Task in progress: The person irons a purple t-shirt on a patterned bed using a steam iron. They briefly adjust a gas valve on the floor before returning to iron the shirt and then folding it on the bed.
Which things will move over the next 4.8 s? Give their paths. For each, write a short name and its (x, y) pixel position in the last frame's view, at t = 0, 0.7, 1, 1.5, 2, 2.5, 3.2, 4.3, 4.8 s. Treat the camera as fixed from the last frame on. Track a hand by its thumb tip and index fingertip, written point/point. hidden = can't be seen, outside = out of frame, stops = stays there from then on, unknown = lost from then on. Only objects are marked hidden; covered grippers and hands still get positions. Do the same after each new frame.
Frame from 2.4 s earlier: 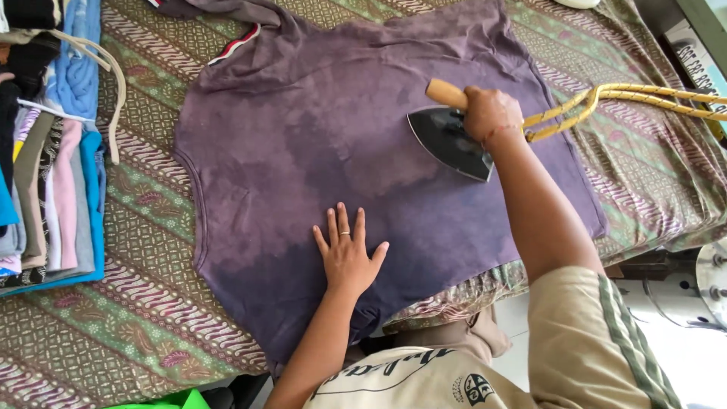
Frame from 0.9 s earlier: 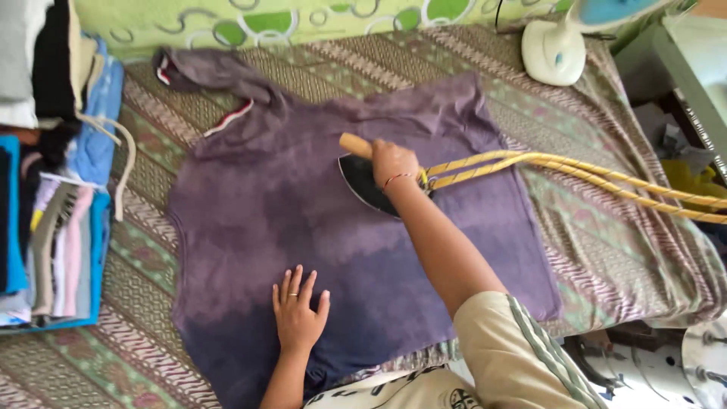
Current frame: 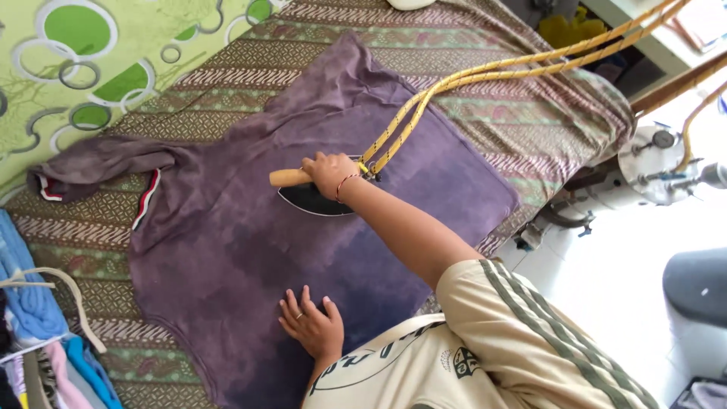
black steam iron with wooden handle: (316, 190) (314, 236) (309, 262) (280, 270) (280, 270) hidden hidden hidden hidden
black gas valve knob: hidden hidden hidden (549, 241) (549, 241) (549, 241) (531, 279) (534, 275) (537, 271)
left hand: (324, 301)/(304, 289) (347, 321)/(326, 312) (409, 306)/(395, 289) (492, 215)/(480, 192) (526, 168)/(526, 135) (558, 149)/(557, 127) (579, 161)/(574, 155) (537, 254)/(528, 252) (533, 256)/(529, 251)
right hand: (313, 174)/(310, 169) (321, 208)/(318, 203) (379, 238)/(364, 225) (509, 197)/(507, 189) (557, 198)/(557, 194) (556, 245)/(552, 245) (533, 284)/(529, 281) (537, 281)/(532, 278) (540, 274)/(533, 275)

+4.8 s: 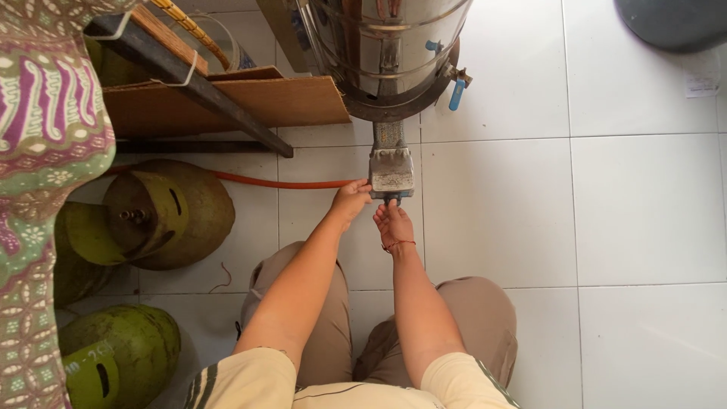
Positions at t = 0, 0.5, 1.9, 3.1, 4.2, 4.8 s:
black gas valve knob: (392, 200) (393, 201) (400, 189) (402, 176) stops
left hand: (371, 203)/(365, 182) (365, 206)/(358, 187) (392, 202)/(381, 182) (393, 195)/(381, 175) (389, 193)/(380, 181) (381, 185)/(374, 172)
right hand: (397, 199)/(390, 205) (390, 200)/(390, 207) (404, 188)/(394, 194) (407, 179)/(402, 178) stops

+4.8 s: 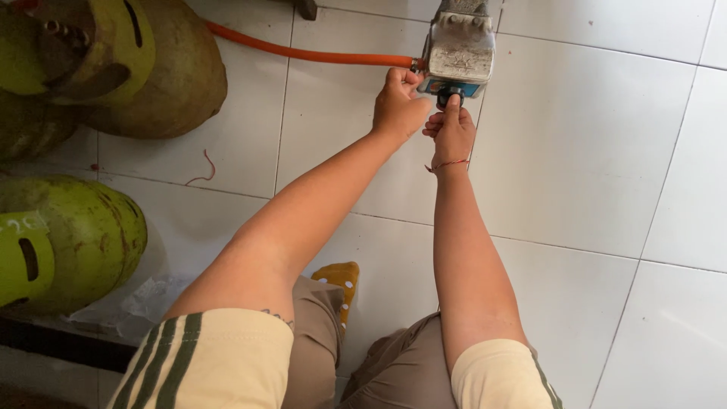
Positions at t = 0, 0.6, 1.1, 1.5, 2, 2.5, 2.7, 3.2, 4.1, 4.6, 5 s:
black gas valve knob: (450, 98) (440, 90) (460, 82) (455, 79) (452, 83) (445, 80) (440, 91) (436, 96) (392, 125) (392, 125) hidden
left hand: (416, 102)/(410, 82) (423, 103)/(413, 78) (435, 97)/(419, 76) (447, 90)/(426, 72) (439, 89)/(421, 78) (429, 92)/(416, 70) (428, 100)/(414, 75) (417, 101)/(405, 78) (423, 151)/(406, 116) outside/(127, 342) unknown
right hand: (458, 96)/(440, 105) (450, 88)/(431, 91) (466, 91)/(452, 80) (466, 85)/(439, 89) (455, 77)/(447, 89) (461, 84)/(441, 88) (457, 83)/(432, 89) (450, 104)/(437, 110) (465, 98)/(457, 102) (362, 152)/(345, 172) unknown

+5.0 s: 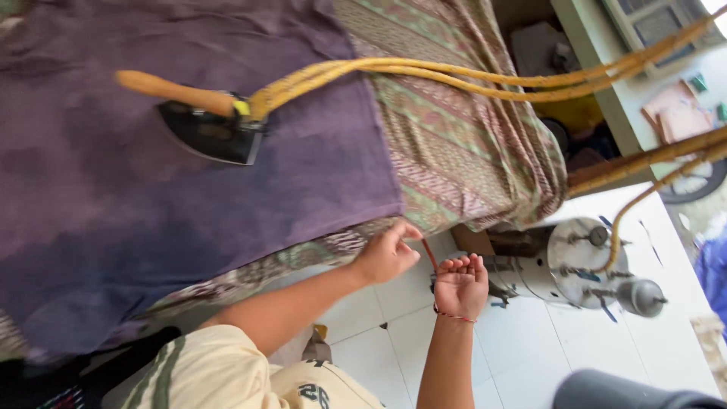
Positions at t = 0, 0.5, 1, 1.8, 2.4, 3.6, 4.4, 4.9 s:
black steam iron with wooden handle: (210, 123) (210, 123) (210, 123) (210, 123) (264, 66) (272, 77) (267, 72) (265, 82)
left hand: (415, 259)/(418, 240) (294, 184)/(289, 167) (237, 154)/(221, 137) (216, 160)/(187, 138) (213, 160)/(185, 137) stops
right hand: (483, 261)/(476, 260) (361, 158)/(356, 153) (330, 132)/(336, 122) (312, 155)/(302, 140) (256, 76)/(243, 34) (262, 57)/(257, 16) (260, 57)/(252, 15) (252, 72)/(236, 34)

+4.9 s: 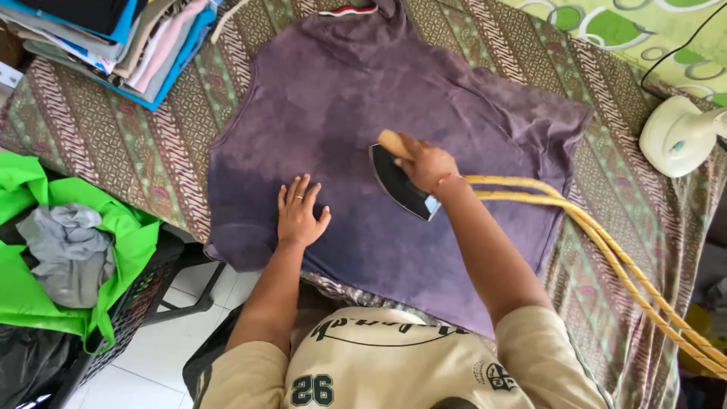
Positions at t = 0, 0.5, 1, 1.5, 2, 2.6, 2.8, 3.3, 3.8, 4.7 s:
black steam iron with wooden handle: (404, 177) (418, 186) (439, 180) (437, 179) (430, 176) (415, 152) (402, 157) (381, 159) (338, 146) (370, 184)
left hand: (326, 210)/(320, 187) (327, 207)/(319, 183) (328, 212)/(320, 189) (326, 211)/(319, 190) (322, 216)/(316, 191) (346, 185)/(330, 150) (342, 174)/(329, 139) (315, 157)/(299, 125) (276, 127)/(265, 103) (291, 109)/(283, 95)
right hand: (400, 167)/(403, 138) (413, 174)/(416, 144) (433, 164)/(442, 136) (432, 166)/(442, 137) (425, 163)/(438, 136) (416, 130)/(431, 106) (402, 135)/(414, 111) (389, 137)/(398, 121) (350, 127)/(352, 113) (377, 173)/(370, 151)

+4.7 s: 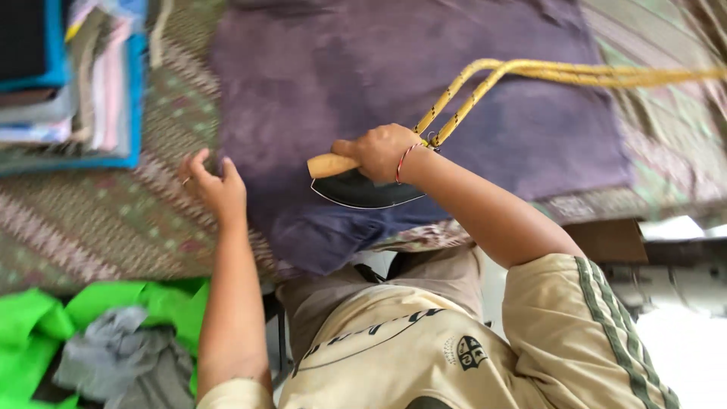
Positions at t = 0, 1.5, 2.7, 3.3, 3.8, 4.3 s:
black steam iron with wooden handle: (363, 181) (528, 54) (525, 65) (487, 99) (350, 91) (297, 115)
left hand: (229, 158)/(210, 149) (393, 138)/(362, 111) (376, 130)/(353, 107) (350, 126)/(321, 105) (258, 164)/(229, 141) (212, 134)/(179, 118)
right hand: (363, 165)/(340, 148) (547, 16)/(550, 9) (552, 26)/(553, 20) (501, 75)/(501, 68) (350, 55)/(354, 57) (290, 83)/(300, 84)

